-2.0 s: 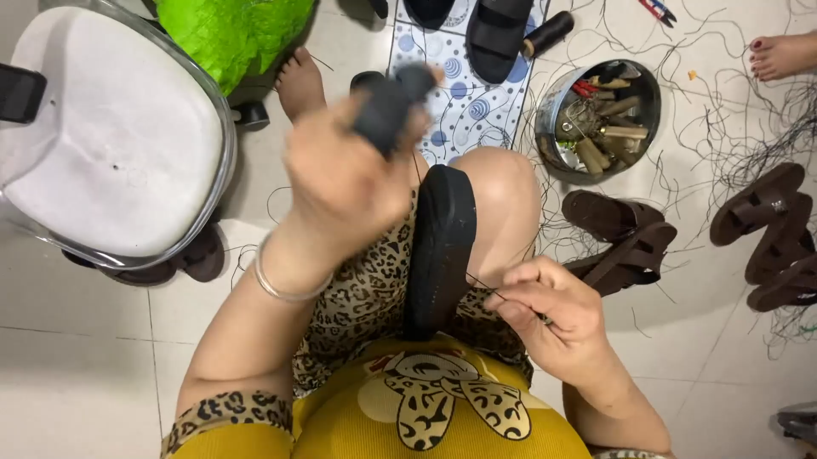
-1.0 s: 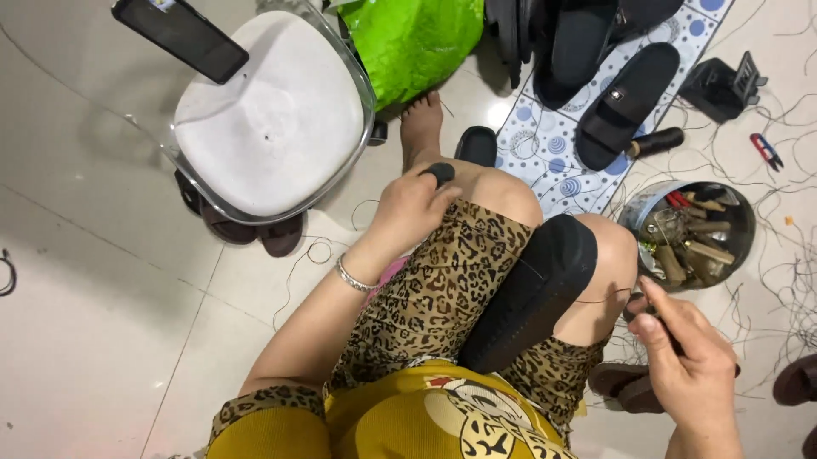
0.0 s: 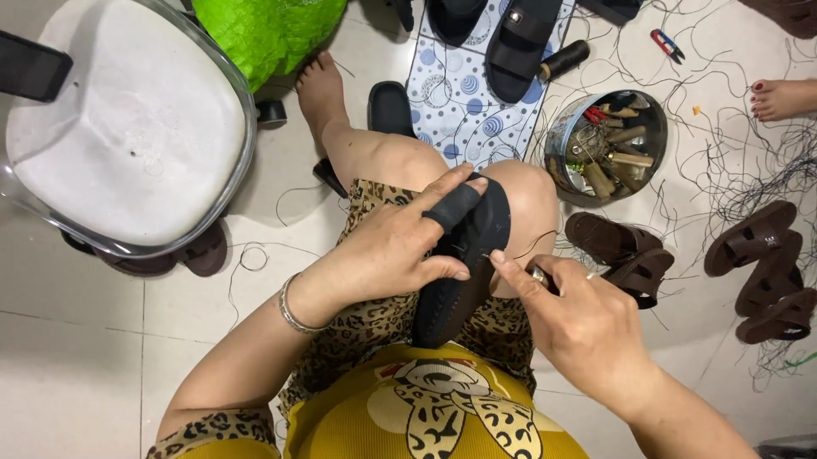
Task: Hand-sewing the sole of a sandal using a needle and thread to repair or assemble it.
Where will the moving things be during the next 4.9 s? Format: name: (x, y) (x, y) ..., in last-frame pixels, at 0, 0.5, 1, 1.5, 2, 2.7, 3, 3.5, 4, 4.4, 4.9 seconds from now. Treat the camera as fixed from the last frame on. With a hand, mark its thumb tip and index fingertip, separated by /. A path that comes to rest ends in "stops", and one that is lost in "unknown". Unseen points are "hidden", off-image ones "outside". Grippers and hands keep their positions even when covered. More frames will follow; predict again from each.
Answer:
black slide sandal: (465, 261) (462, 261) (474, 233) (465, 277) (457, 272) (457, 272) (457, 272) (457, 272) (453, 275) (457, 262) (447, 269)
wooden-handled sewing awl: (536, 274) (513, 250) (520, 266) (620, 303) (553, 341) (523, 328) (511, 323) (629, 252) (533, 277) (544, 273) (520, 261)
black sewing thread: (541, 238) (535, 236) (529, 233) (547, 262) (521, 252) (517, 261) (523, 285) (520, 256) (534, 233) (534, 233) (527, 228)
left hand: (464, 273)/(475, 181) (473, 270)/(474, 181) (458, 285)/(459, 289) (436, 266)/(441, 239) (393, 233)/(371, 256) (457, 256)/(479, 256) (483, 60)/(499, 40) (302, 111)/(293, 92) (452, 286)/(464, 196) (464, 269)/(436, 243) (440, 255)/(419, 253)
right hand: (541, 289)/(501, 256) (511, 258)/(516, 227) (516, 266)/(503, 232) (636, 320)/(617, 260) (519, 349)/(500, 347) (556, 263)/(583, 218) (510, 328)/(498, 324) (616, 258)/(625, 212) (529, 295)/(490, 268) (559, 295)/(509, 246) (509, 269)/(511, 233)

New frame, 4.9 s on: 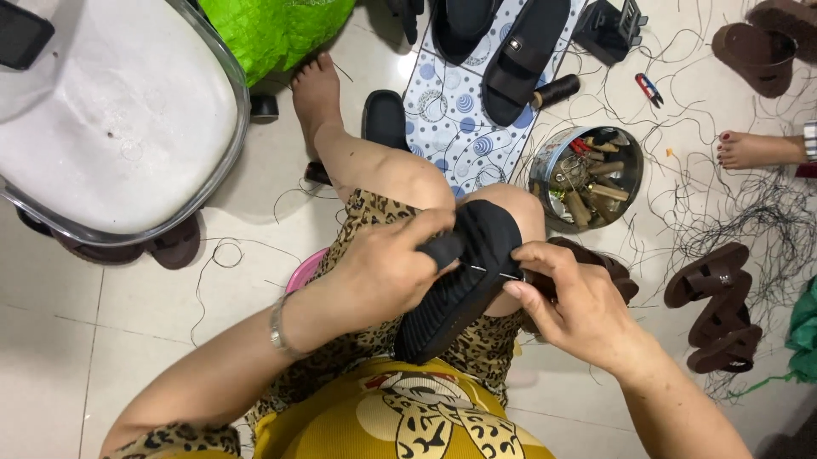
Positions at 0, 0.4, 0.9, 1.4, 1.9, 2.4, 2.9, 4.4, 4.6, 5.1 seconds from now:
black slide sandal: (462, 280) (483, 249) (477, 251) (472, 289) (472, 289) (472, 289) (472, 289) (476, 273) (483, 274) (493, 298)
wooden-handled sewing awl: (530, 279) (532, 285) (577, 297) (517, 306) (526, 304) (537, 302) (548, 300) (520, 292) (525, 291) (556, 286)
black sewing thread: (540, 247) (536, 242) (532, 257) (529, 270) (526, 282) (535, 289) (543, 269) hidden hidden (520, 260)
left hand: (456, 265)/(433, 261) (476, 299)/(466, 299) (491, 309)/(478, 315) (476, 338)/(462, 346) (451, 329)/(460, 336) (466, 70)/(495, 94) (434, 226)/(436, 172) (464, 282)/(455, 287) (458, 301)/(483, 287) (479, 293)/(486, 277)
right hand: (518, 285)/(524, 251) (533, 291)/(535, 250) (545, 292)/(537, 300) (492, 306)/(474, 296) (650, 254)/(665, 216) (546, 321)/(533, 340) (528, 316)/(522, 288) (503, 288)/(511, 254) (521, 294)/(509, 248) (529, 288)/(516, 270)

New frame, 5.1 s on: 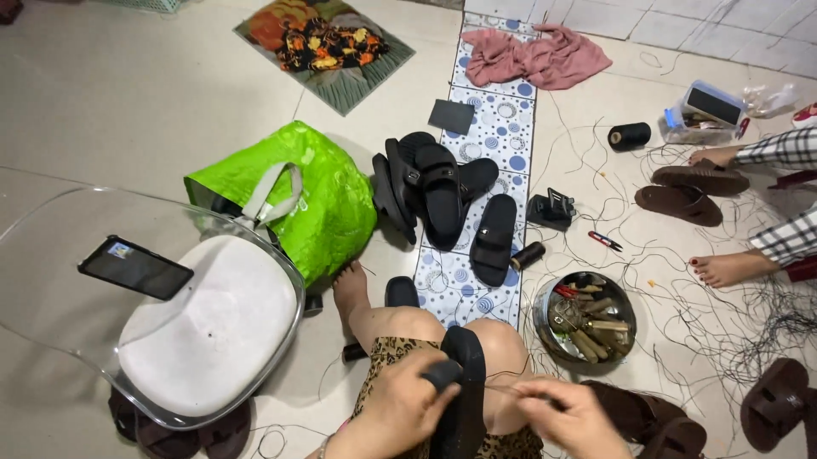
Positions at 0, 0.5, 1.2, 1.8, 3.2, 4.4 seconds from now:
black slide sandal: (462, 389) (463, 396) (445, 380) (445, 380) (445, 380) (444, 424)
wooden-handled sewing awl: (549, 400) (533, 398) (674, 354) (511, 412) outside (561, 427)
black sewing thread: (500, 376) (502, 378) (498, 383) (466, 371) (429, 395) (497, 413)
left hand: (454, 390)/(454, 375) (461, 397)/(462, 369) (438, 425)/(444, 436) (422, 249)/(429, 235) (256, 343)/(252, 351) (458, 360)/(453, 361)
right hand: (526, 407)/(512, 395) (522, 392)/(532, 398) (653, 346)/(661, 322) (481, 410)/(469, 410) (503, 432)/(494, 448) (571, 384)/(558, 370)

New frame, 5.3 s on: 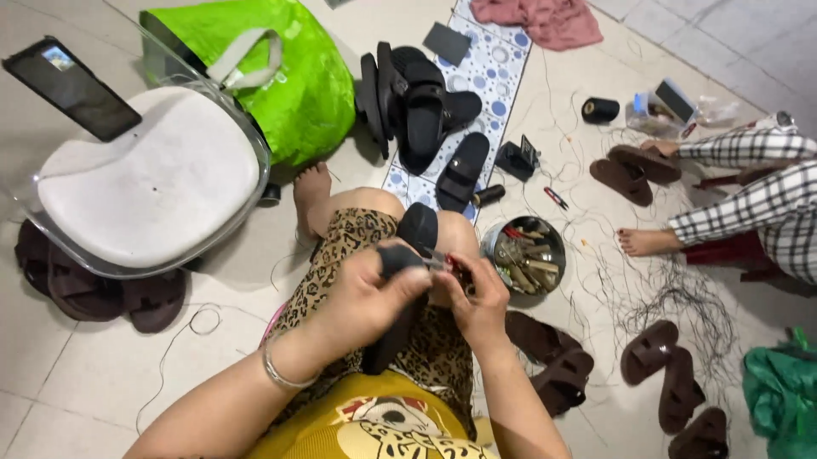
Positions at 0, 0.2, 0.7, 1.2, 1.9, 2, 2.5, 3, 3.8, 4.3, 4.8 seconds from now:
black slide sandal: (402, 287) (402, 287) (402, 287) (405, 261) (406, 279) (406, 278) (410, 278) (414, 282) (436, 285) (436, 291) (474, 79)
wooden-handled sewing awl: (467, 283) (462, 277) (457, 271) (476, 281) (474, 288) (474, 288) (476, 286) (487, 285) hidden hidden hidden
red thread snips: (447, 264) (437, 252) (430, 245) (470, 253) (468, 253) (468, 253) (470, 252) (468, 257) (473, 253) (485, 222) (486, 124)
black sewing thread: (429, 265) (429, 273) (434, 297) hidden hidden hidden hidden hidden hidden hidden hidden
left hand: (431, 280)/(423, 290) (466, 338)/(435, 341) (481, 425)/(469, 422) (415, 282)/(393, 298) (425, 277)/(388, 276) (426, 276)/(390, 276) (430, 276)/(393, 278) (423, 267)/(418, 261) (379, 254)/(395, 263) (367, 264)/(381, 270) (320, 255)/(332, 258)
right hand: (435, 274)/(450, 253) (433, 264)/(448, 249) (431, 257)/(446, 248) (487, 263)/(475, 257) (487, 264)/(473, 259) (486, 264)/(474, 258) (486, 263)/(475, 258) (477, 270)/(475, 263) (478, 270)/(489, 258) (455, 240)/(479, 220) (477, 140)/(490, 117)

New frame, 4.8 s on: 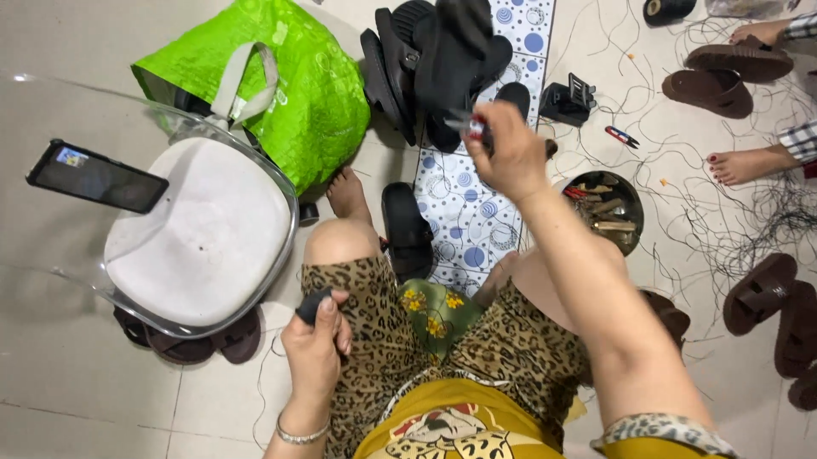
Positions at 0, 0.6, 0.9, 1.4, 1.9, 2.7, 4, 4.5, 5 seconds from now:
black slide sandal: (453, 64) (408, 43) stops
dark slide sandal with ribbed sole: (406, 229) (406, 229) (406, 229) (402, 236) (425, 221) (426, 282) (442, 257) (449, 250) (433, 246)
wooden-handled sewing awl: hidden hidden hidden hidden hidden hidden (466, 313) (495, 313) (524, 313)
red thread snips: (470, 128) (486, 185) (486, 206) stops
left hand: (330, 301)/(345, 297) (295, 296)/(308, 297) (296, 304)/(311, 303) (294, 300)/(309, 298) (289, 291)/(304, 285) (405, 290)/(408, 275) (446, 335)/(426, 340) (470, 330)/(456, 326) (460, 318)/(447, 316)
right hand: (471, 132)/(479, 105) (492, 200)/(504, 195) (444, 217)/(448, 204) (421, 233)/(428, 241) (443, 225)/(447, 227) (448, 281)/(444, 266) (450, 315)/(444, 288) (481, 295)/(475, 274) unknown

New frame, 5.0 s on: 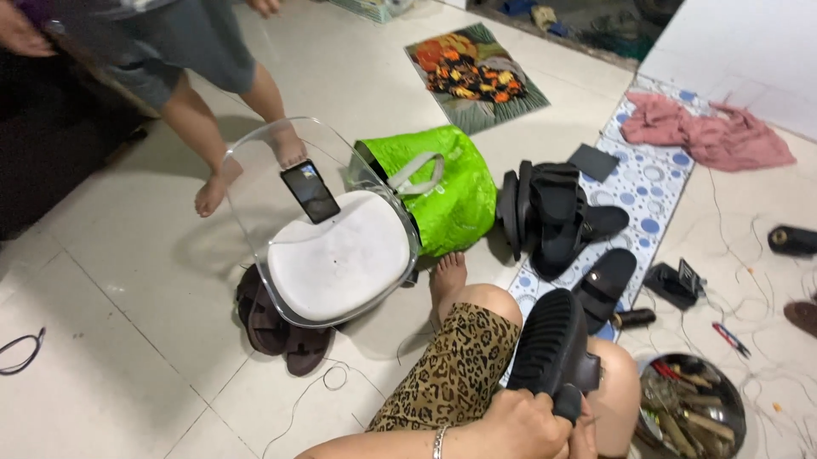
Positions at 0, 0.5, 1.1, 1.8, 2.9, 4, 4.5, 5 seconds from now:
dark slide sandal with ribbed sole: (555, 351) (556, 376) (563, 373) (555, 371) (554, 367) (549, 368) (583, 361) (583, 361)
wooden-handled sewing awl: outside outside outside outside outside (545, 444) (580, 438) (567, 431)
left hand: (562, 432)/(549, 425) (503, 402)/(505, 365) outside/(540, 386) outside/(541, 389) outside/(544, 387) outside/(536, 381) (534, 438)/(555, 372) (488, 443)/(508, 434)

